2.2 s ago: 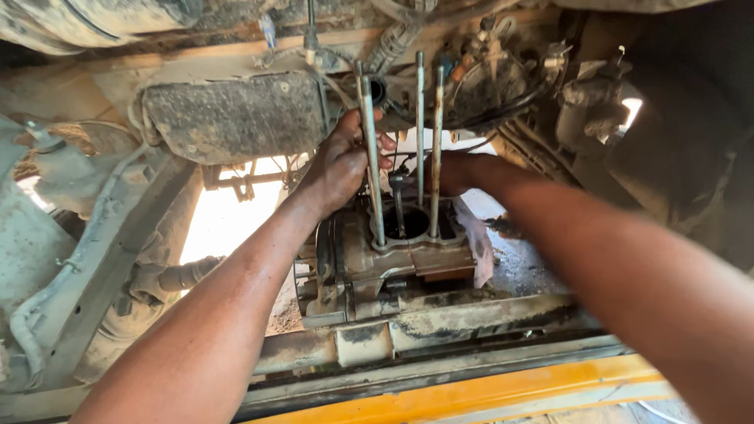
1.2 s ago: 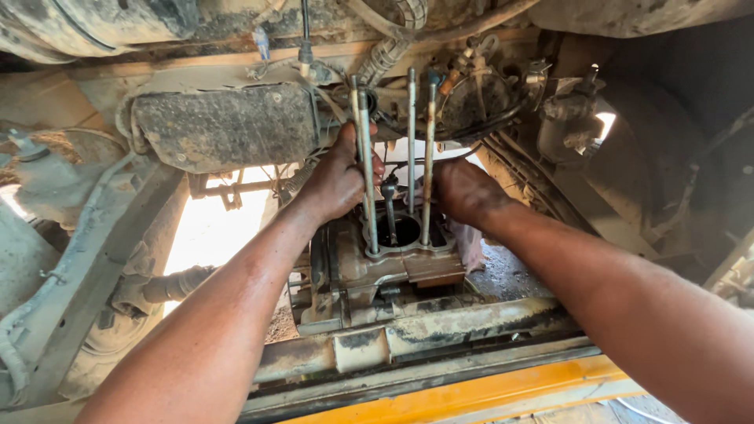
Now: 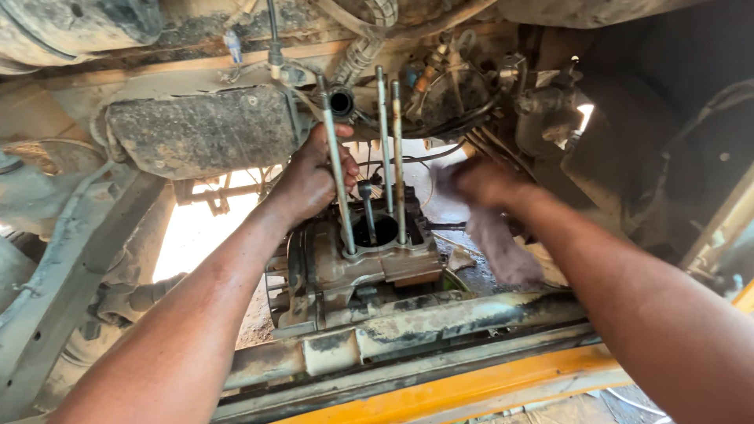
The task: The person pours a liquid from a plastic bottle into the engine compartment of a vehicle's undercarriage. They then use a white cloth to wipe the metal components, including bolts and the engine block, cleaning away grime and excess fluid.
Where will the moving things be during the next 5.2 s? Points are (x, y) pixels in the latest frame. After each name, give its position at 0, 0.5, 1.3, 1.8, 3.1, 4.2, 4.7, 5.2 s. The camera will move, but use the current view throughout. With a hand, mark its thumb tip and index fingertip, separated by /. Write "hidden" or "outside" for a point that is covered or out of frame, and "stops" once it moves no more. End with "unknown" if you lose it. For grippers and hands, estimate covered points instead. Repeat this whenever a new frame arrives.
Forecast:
white cloth rag: (495, 233) (471, 243) (494, 229) (434, 234) (464, 252) (476, 246) (476, 229) (450, 227)
right hand: (443, 190)/(455, 206) (434, 222)/(428, 215) (437, 205)/(449, 214) (444, 232)/(426, 214) (434, 239)/(446, 210) (448, 213)/(458, 212) (445, 206)/(458, 178) (443, 224)/(434, 220)

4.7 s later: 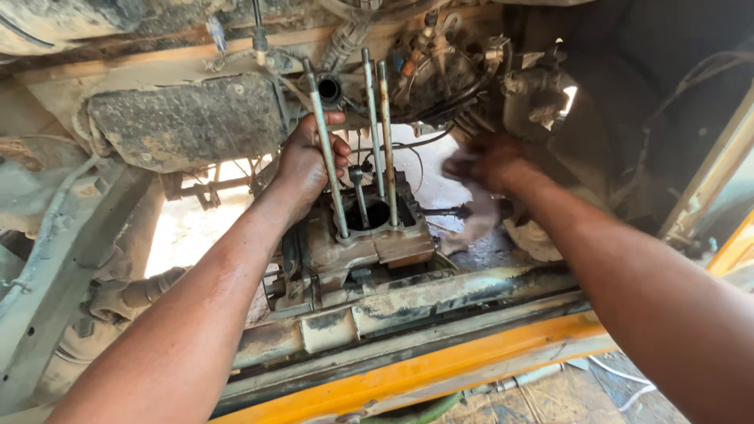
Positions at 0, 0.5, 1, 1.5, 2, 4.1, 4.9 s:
white cloth rag: (475, 210) (449, 207) (383, 110) (364, 116) (370, 104) (275, 181) (282, 205)
left hand: (339, 154)/(342, 118) (339, 151)/(343, 115) (321, 113)/(318, 101) (335, 110)/(330, 104) (317, 94)/(312, 81) (275, 195)/(284, 184) (327, 193)/(317, 211)
right hand: (444, 186)/(456, 159) (442, 204)/(433, 201) (387, 100)/(381, 85) (364, 141)/(361, 120) (382, 102)/(371, 106) (424, 76)/(407, 33) (406, 80)/(392, 26)

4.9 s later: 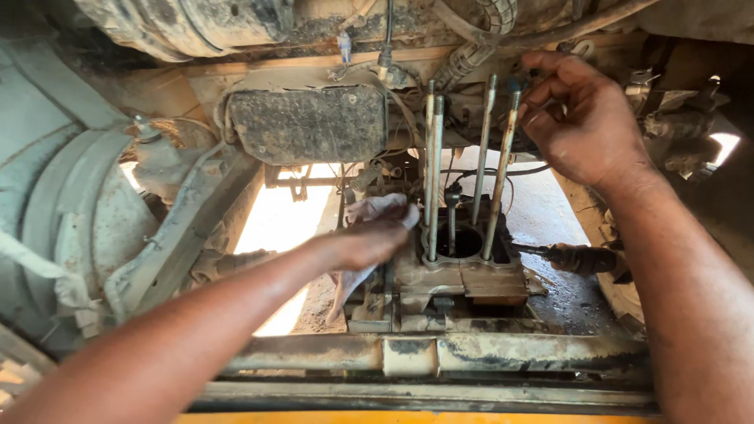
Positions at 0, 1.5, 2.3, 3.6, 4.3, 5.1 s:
white cloth rag: (371, 224) (397, 258) (386, 273) (485, 276) (507, 255) (591, 229)
left hand: (417, 220)/(402, 234) (390, 312)/(414, 292) (373, 312)/(373, 315) (451, 330)/(506, 326) (541, 205)/(551, 191) (452, 131)/(466, 90)
right hand: (526, 121)/(521, 66) (527, 149)/(519, 93) (527, 149)/(522, 98) (514, 173)/(509, 134) (554, 199)/(536, 173) (551, 192)/(549, 186)

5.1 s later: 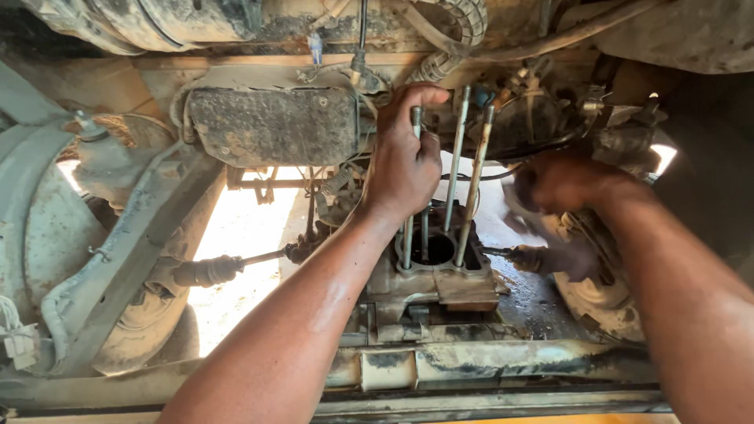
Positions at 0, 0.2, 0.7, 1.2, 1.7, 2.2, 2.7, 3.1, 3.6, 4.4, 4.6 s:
white cloth rag: (554, 236) (448, 208) (471, 220) (478, 204) (460, 214) (446, 222) (481, 227) (479, 232) (530, 253) (501, 258) (501, 246)
left hand: (426, 141)/(440, 101) (427, 142)/(439, 105) (425, 142)/(438, 109) (427, 142)/(440, 112) (431, 143)/(445, 116) (428, 140)/(441, 117) (428, 138)/(443, 115) (432, 136)/(443, 118) (428, 138)/(443, 121) (422, 132)/(418, 76) (408, 136)/(428, 102)
right hand: (517, 200)/(514, 194) (457, 206)/(458, 198) (426, 207)/(422, 202) (445, 184)/(441, 171) (441, 202)/(435, 193) (431, 209)/(423, 204) (438, 214)/(429, 202) (488, 230)/(481, 215) (514, 223)/(520, 200) (500, 253)/(507, 246) (509, 259)/(511, 246)

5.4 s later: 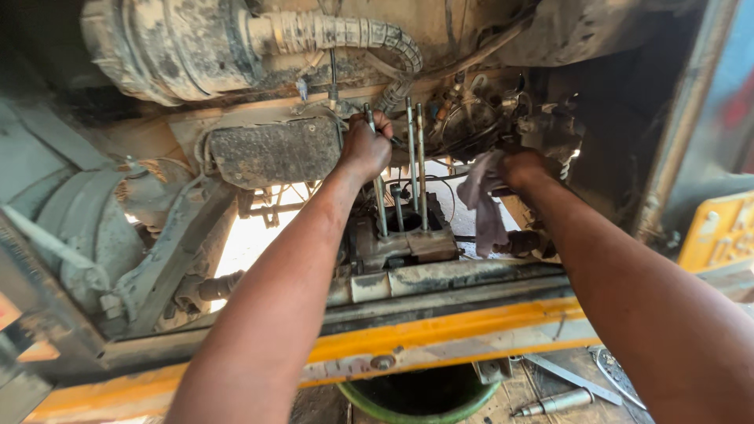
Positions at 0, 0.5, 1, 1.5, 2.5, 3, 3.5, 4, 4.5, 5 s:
white cloth rag: (483, 198) (503, 209) (516, 225) (487, 251) (450, 284) (446, 277) (446, 271) (463, 249) (437, 251) (435, 254)
left hand: (378, 141)/(385, 139) (383, 134)/(387, 136) (381, 140)/(386, 136) (439, 134)/(460, 98) (453, 214)/(477, 204) (465, 234)/(471, 222) (471, 222)/(476, 213) (470, 187)/(488, 168) (465, 189)/(483, 174) (462, 192)/(483, 177)
right hand: (496, 167)/(490, 170) (482, 190)/(483, 191) (528, 215)/(529, 212) (501, 249)/(497, 243) (436, 254)/(434, 244) (437, 244)/(435, 232) (436, 242)/(435, 226) (461, 233)/(457, 222) (436, 221)/(441, 217) (443, 243)/(441, 245)

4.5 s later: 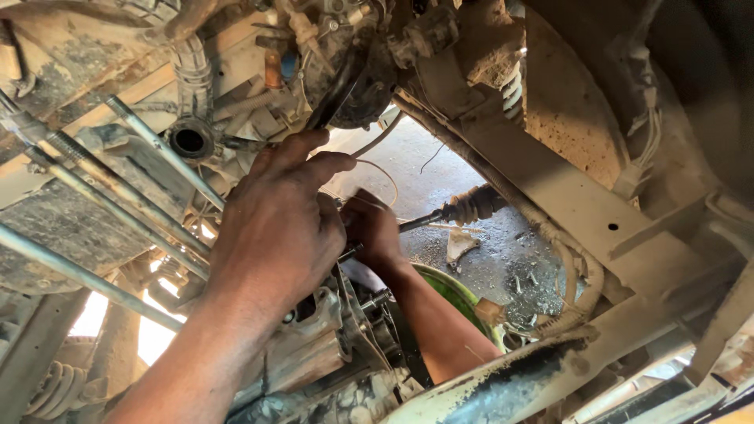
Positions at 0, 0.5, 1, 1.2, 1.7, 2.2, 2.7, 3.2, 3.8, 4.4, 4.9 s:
white cloth rag: (363, 271) (370, 264) (375, 254) (371, 256) (423, 258) (403, 303) (392, 306) (375, 289) (405, 332) (404, 328) (397, 321)
left hand: (318, 212)/(345, 166) (313, 221)/(343, 174) (317, 224)/(346, 171) (319, 216)/(344, 173) (323, 218)/(348, 171) (316, 221)/(338, 172) (315, 227)/(335, 169) (319, 230)/(335, 170) (323, 232)/(343, 172) (324, 232)/(345, 173) (313, 221)/(340, 168)
right hand: (346, 227)/(350, 220) (376, 244)/(375, 247) (386, 271)/(373, 258) (387, 294)/(364, 276) (401, 294)/(390, 281) (402, 309)/(389, 301) (394, 321)/(383, 305) (377, 318)/(374, 315) (384, 302)/(359, 269) (400, 301)/(386, 290) (378, 289)/(356, 276)

